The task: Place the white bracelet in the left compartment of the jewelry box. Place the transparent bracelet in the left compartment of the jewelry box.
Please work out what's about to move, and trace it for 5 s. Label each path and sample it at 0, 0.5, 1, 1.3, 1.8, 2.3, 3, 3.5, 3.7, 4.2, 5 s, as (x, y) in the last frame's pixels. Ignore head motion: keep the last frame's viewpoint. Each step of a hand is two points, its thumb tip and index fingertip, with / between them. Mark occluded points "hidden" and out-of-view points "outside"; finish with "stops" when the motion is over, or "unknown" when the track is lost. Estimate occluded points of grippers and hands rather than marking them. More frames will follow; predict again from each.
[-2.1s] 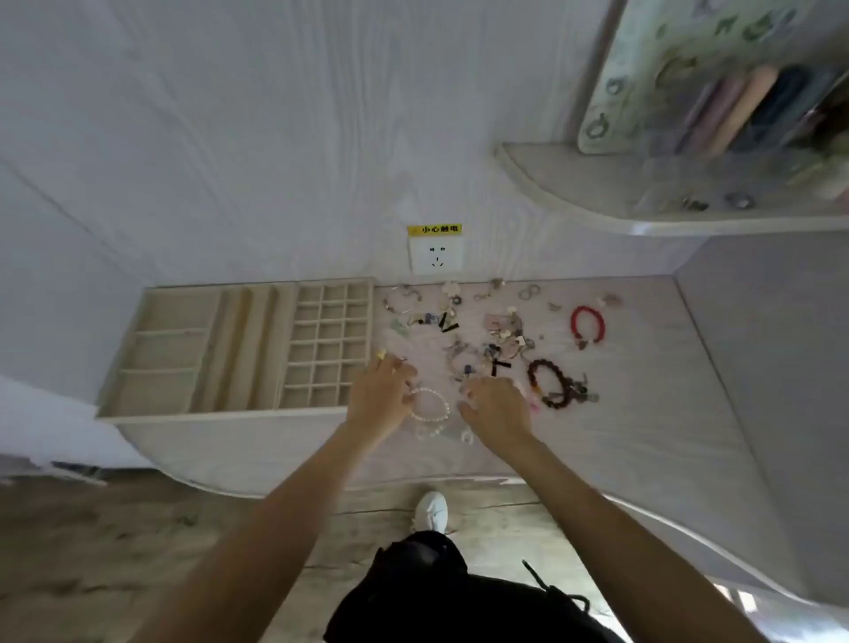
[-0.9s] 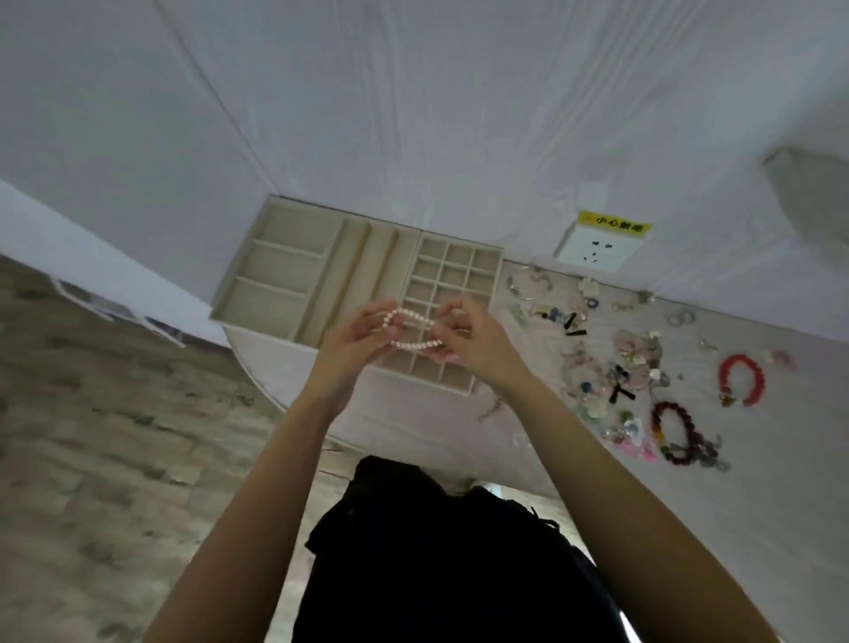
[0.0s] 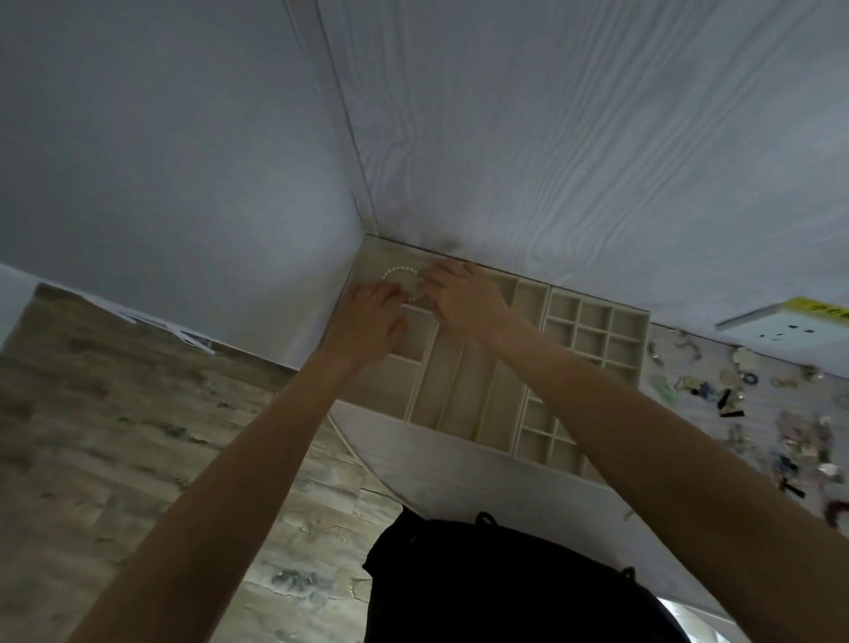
white pearl bracelet: (402, 282) (381, 266) stops
translucent pinkish bracelet: (736, 460) (736, 460) (736, 460) (736, 460) (740, 466) (761, 421) (434, 295) (425, 285) stops
left hand: (401, 325)/(397, 307) (375, 332)/(374, 298) (586, 412)/(592, 387) (715, 500)/(741, 481) (746, 460)/(749, 442) (788, 407)/(806, 395) (409, 295)/(415, 276) (394, 288)/(402, 269) (402, 313)/(411, 303) (400, 315)/(410, 301) (401, 309)/(407, 290)
right hand: (444, 316)/(438, 317) (406, 307)/(412, 314) (653, 436)/(636, 420) (784, 555)/(778, 526) (756, 542)/(752, 514) (811, 446)/(797, 448) (458, 287)/(454, 286) (469, 271)/(460, 265) (452, 297)/(440, 283) (464, 297)/(449, 287) (449, 302)/(451, 303)

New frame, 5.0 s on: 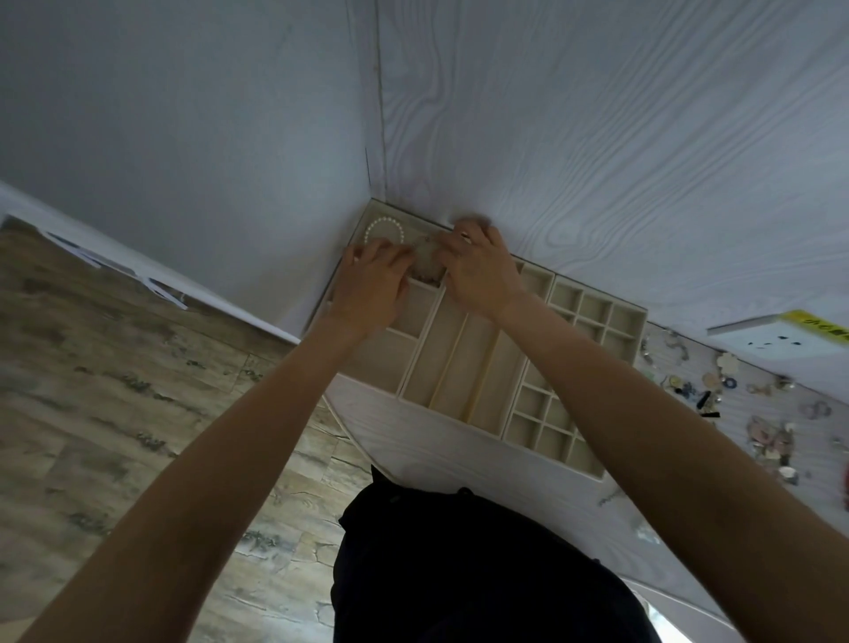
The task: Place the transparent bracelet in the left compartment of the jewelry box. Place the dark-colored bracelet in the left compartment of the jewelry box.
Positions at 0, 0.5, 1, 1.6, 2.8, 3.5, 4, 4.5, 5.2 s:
dark beaded bracelet: (799, 530) (799, 530) (799, 530) (799, 538) (494, 356) (393, 302) (363, 289) (362, 283) (362, 283)
left hand: (403, 281)/(409, 262) (411, 264)/(412, 248) (695, 471)/(700, 454) (793, 508)/(799, 493) (489, 363)/(489, 332) (374, 335)/(372, 324) (361, 335)/(358, 325) (438, 351)/(429, 353) (841, 521)/outside
right hand: (454, 279)/(453, 281) (457, 281)/(449, 272) (714, 516)/(695, 495) (805, 539)/(815, 534) (519, 371)/(523, 355) (421, 336)/(429, 339) (379, 316)/(374, 292) (516, 369)/(501, 352) outside

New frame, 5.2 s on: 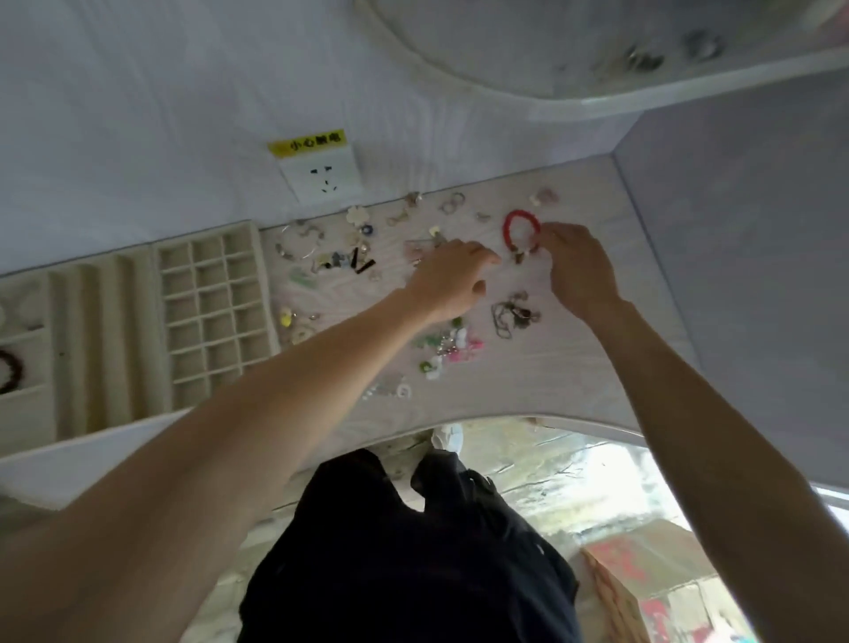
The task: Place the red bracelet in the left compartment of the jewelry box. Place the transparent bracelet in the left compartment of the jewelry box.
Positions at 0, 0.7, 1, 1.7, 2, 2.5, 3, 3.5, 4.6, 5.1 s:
red beaded bracelet: (521, 232) (537, 268) (429, 292) (27, 372) (44, 359) (46, 358) (38, 362) (40, 362) (32, 359) (32, 359)
left hand: (482, 279)/(497, 251) (524, 264)/(521, 259) (413, 290)/(407, 269) outside outside outside/(21, 367) (1, 397)/(25, 382) outside/(30, 382) (365, 401)/(367, 382) (359, 381)/(365, 376)
right hand: (569, 268)/(542, 241) (564, 255)/(565, 254) (441, 289)/(450, 277) (25, 374)/(14, 359) (27, 345)/(27, 334) (57, 391)/(70, 380) (47, 376)/(64, 361) (65, 379)/(75, 360) (429, 376)/(424, 354) (389, 371)/(392, 366)

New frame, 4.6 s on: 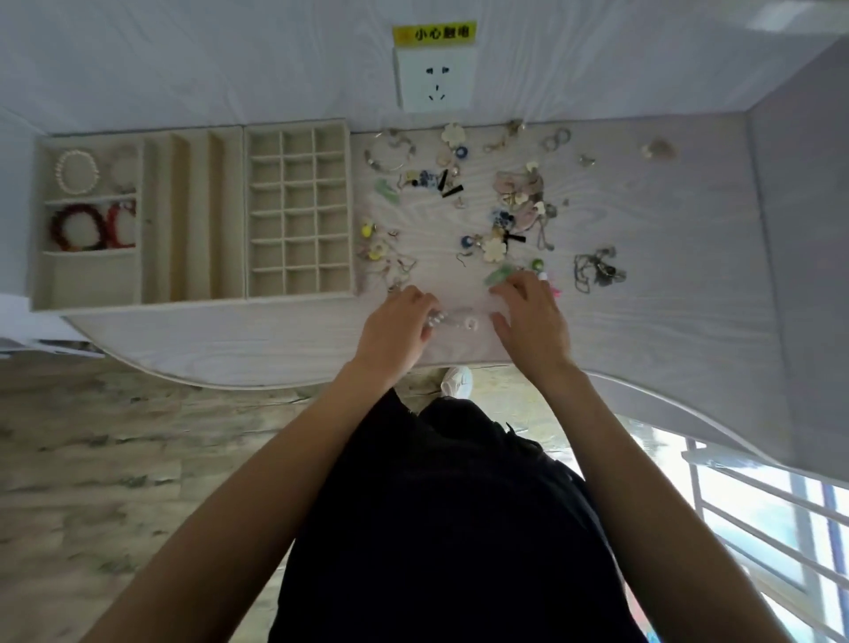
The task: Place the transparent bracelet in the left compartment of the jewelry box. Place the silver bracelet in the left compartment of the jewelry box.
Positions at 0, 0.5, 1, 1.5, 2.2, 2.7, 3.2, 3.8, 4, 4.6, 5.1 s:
clear bracelet with ring charm: (454, 320) (446, 311) (249, 278) (78, 280) (85, 287) (71, 289) (91, 287) (88, 286) (90, 285) (79, 278) (79, 278)
left hand: (430, 326)/(434, 308) (429, 304)/(434, 301) (231, 278)/(225, 249) (52, 295)/(52, 266) (65, 319)/(85, 312) (50, 322)/(66, 319) (47, 307)/(63, 305) (49, 311)/(62, 300) (63, 315)/(61, 295) (299, 231)/(311, 212) (367, 161)/(378, 155)
right hand: (497, 313)/(496, 291) (459, 301)/(462, 297) (268, 270)/(264, 256) (93, 264)/(91, 269) (104, 285)/(107, 284) (72, 278)/(80, 271) (120, 287)/(119, 284) (88, 277)/(82, 273) (91, 271)/(85, 264) (392, 227)/(386, 217) (428, 163)/(403, 153)

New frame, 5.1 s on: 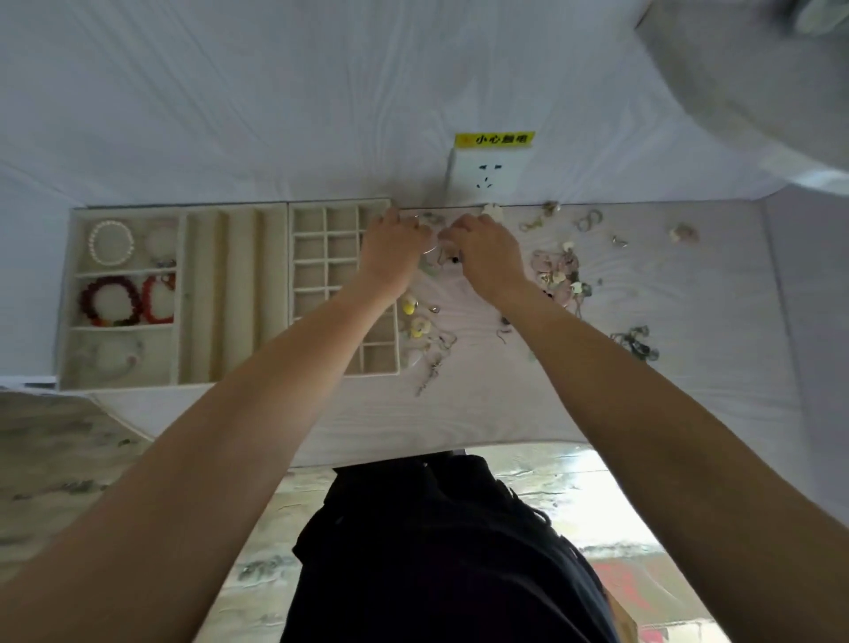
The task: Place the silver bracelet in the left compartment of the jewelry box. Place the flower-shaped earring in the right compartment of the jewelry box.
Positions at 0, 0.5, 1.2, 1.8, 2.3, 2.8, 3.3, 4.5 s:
silver bracelet: (427, 233) (397, 249) (138, 359) (149, 361) (149, 358) (156, 355) stops
left hand: (411, 239)/(419, 231) (386, 249)/(387, 241) (118, 379)/(110, 361) (121, 377)/(130, 357) (109, 380)/(129, 371) (130, 374)/(148, 362) (129, 365)/(146, 362) (491, 323)/(492, 314)
right hand: (471, 243)/(444, 231) (416, 220)/(415, 213) (147, 332)/(123, 326) (147, 374)/(156, 364) (161, 369)/(194, 368) (164, 372)/(200, 367) (172, 362)/(179, 355) (527, 327)/(524, 310)

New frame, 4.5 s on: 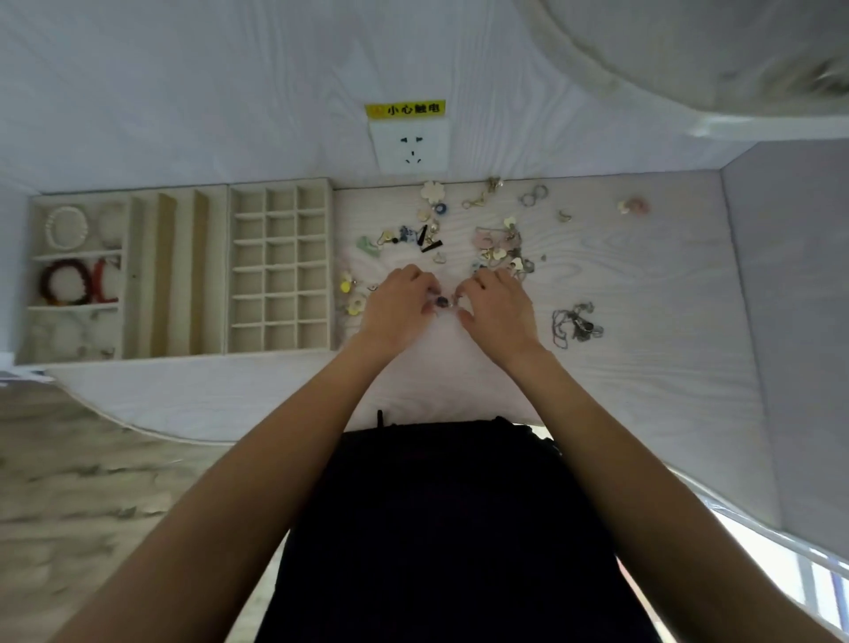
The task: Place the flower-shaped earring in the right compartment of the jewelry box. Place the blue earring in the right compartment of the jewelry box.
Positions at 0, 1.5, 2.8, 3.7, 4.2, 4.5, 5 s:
flower-shaped earring: (454, 302) (285, 333) (296, 335) (308, 336) stops
flower earring with blue bead: (432, 192) (432, 192) (432, 192) (432, 192) (432, 192) (429, 193) (437, 259)
left hand: (428, 300)/(432, 291) (292, 332)/(292, 324) (282, 350)/(305, 339) (374, 329)/(382, 310) (415, 266)/(419, 245) (427, 221)/(433, 187) (424, 261)/(435, 256)
right hand: (463, 303)/(462, 287) (315, 321)/(314, 318) (320, 325)/(325, 325) (464, 335)/(457, 313) (495, 328)/(482, 312) (481, 273)/(472, 253) (451, 252)/(451, 252)

